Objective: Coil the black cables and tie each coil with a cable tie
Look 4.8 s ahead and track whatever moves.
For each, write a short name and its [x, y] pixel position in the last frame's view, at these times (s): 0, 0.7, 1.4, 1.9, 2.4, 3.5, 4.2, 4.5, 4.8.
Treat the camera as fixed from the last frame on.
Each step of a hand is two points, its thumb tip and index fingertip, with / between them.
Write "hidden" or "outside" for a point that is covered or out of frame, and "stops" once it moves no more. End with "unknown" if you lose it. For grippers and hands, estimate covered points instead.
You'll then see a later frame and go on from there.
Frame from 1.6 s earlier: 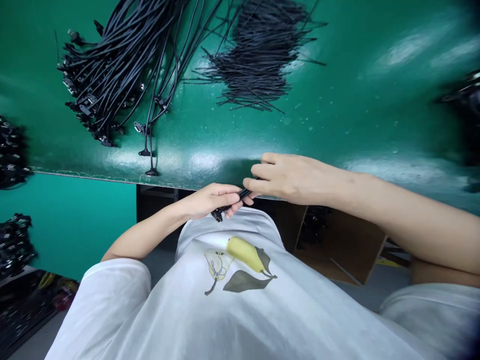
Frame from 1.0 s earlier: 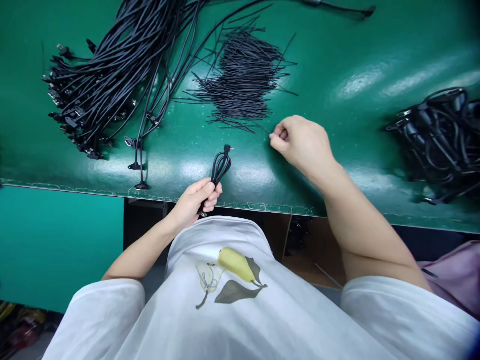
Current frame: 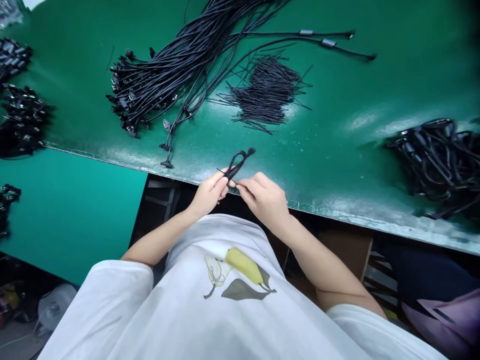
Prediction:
black cable: [233, 170] [236, 198] [238, 166] [245, 191] [234, 182] [239, 171] [469, 126] hidden hidden
black twist tie: [227, 176] [233, 199] [238, 174] [241, 186] [234, 189] [239, 171] hidden hidden hidden
left hand: [233, 178]/[238, 172] [245, 200]/[233, 201] [237, 170]/[243, 172] [237, 190]/[250, 195] [244, 189]/[242, 193] [226, 156]/[234, 166] [179, 136]/[169, 118] [164, 130]/[160, 113] [190, 121]/[188, 107]
right hand: [240, 185]/[235, 186] [240, 199]/[244, 202] [242, 171]/[245, 181] [240, 182]/[247, 192] [236, 188]/[241, 200] [247, 176]/[249, 167] [414, 146]/[445, 137] unknown

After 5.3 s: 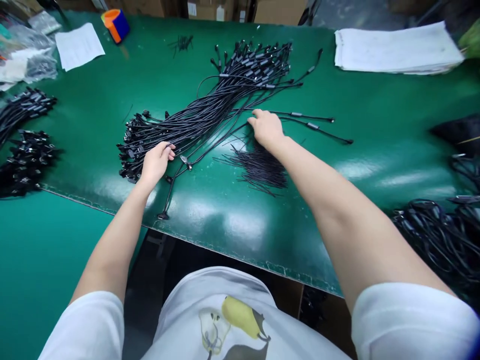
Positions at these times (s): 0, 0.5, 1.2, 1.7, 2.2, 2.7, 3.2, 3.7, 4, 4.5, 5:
black cable: [244, 124] [241, 119] [278, 154] [247, 234] [224, 212] [218, 213] [235, 228] [244, 254] [247, 268] [250, 274] [249, 262]
left hand: [168, 149]/[175, 148] [202, 165]/[202, 150] [161, 187]/[156, 191] [227, 252]/[231, 238] [181, 224]/[187, 242] [203, 227]/[208, 233] [229, 240]/[236, 251] [250, 271]/[239, 269] [252, 307]/[238, 295] [256, 292]/[253, 300] [252, 259]/[251, 277]
right hand: [254, 121]/[249, 122] [267, 106]/[282, 83] unknown

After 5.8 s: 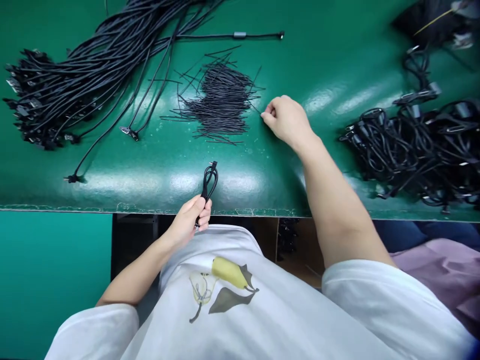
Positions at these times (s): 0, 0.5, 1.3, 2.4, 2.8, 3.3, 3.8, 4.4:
black cable: [207, 189] [208, 188] [210, 212] [193, 218] [198, 227] [202, 203] [195, 196] [323, 141]
black twist tie: [257, 109] [198, 191] [208, 213] [198, 211] [201, 215] [205, 202] [202, 198] hidden
left hand: [207, 196]/[205, 209] [209, 194]/[216, 181] [216, 210]/[221, 203] [199, 203]/[212, 202] [192, 202]/[211, 203] [204, 199]/[213, 177] [196, 190]/[217, 186] [145, 132]/[133, 112]
right hand: [263, 105]/[270, 111] [218, 199]/[212, 200] [214, 220]/[213, 216] [200, 209]/[212, 215] [205, 211]/[213, 218] [204, 199]/[212, 204] [201, 198]/[208, 194] [323, 157]/[321, 157]

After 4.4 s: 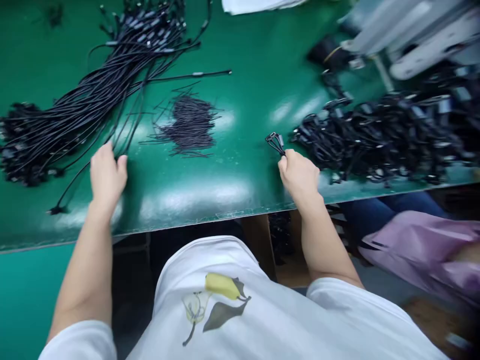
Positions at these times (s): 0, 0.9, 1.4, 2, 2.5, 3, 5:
black cable: [279, 147] hidden hidden hidden hidden [292, 154] [292, 154]
black cable: hidden [139, 105] outside [124, 183] [146, 203] [154, 213] [203, 222]
left hand: [128, 158]/[117, 143] [129, 152]/[125, 145] [18, 105]/[50, 144] [75, 195]/[102, 183] [87, 243]/[112, 247] [131, 224]/[150, 209] [201, 230]/[215, 229]
right hand: [282, 159]/[282, 160] [160, 123]/[145, 106] outside [176, 182]/[178, 170] [221, 168]/[217, 157] [209, 239]/[215, 232] [184, 203]/[195, 195]

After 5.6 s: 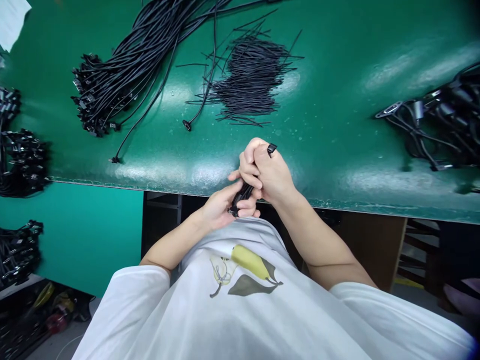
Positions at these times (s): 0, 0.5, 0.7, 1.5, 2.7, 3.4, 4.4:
black cable: [247, 187] [223, 170] [219, 163] [232, 167] [220, 165] [227, 174] [221, 163]
black twist tie: hidden hidden [289, 51] [221, 170] [216, 177] [233, 186] [223, 177]
left hand: [247, 173]/[257, 196] [225, 174]/[226, 187] [218, 166]/[221, 179] [222, 175]/[230, 169] [216, 174]/[222, 173] [229, 207]/[239, 212] [219, 164]/[232, 168]
right hand: [262, 141]/[250, 160] [274, 99]/[268, 107] [296, 48]/[301, 46] [232, 177]/[232, 177] [218, 177]/[226, 180] [231, 173]/[239, 183] [223, 182]/[219, 173]

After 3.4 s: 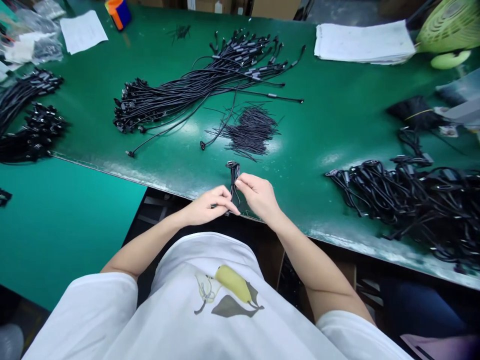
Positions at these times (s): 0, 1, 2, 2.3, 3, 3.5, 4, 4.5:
black cable: [233, 182] [229, 174] [444, 192] hidden hidden hidden hidden hidden
black cable: [235, 95] [235, 95] [230, 90] [244, 95] [232, 87] [202, 71] [214, 118] [220, 166]
black twist tie: [235, 192] [227, 186] hidden hidden hidden hidden hidden hidden
left hand: [230, 207]/[236, 213] [230, 172]/[236, 180] [206, 135]/[206, 139] [233, 125]/[221, 144] [151, 156]/[151, 171] [82, 160]/[84, 153] [145, 164]/[147, 159] [185, 170]/[191, 179]
right hand: [235, 182]/[239, 193] [225, 190]/[222, 184] [414, 181]/[428, 194] [281, 140]/[289, 116] [279, 4]/[270, 20] [279, 37]/[272, 61] [247, 146]/[248, 148] [256, 162]/[254, 164]

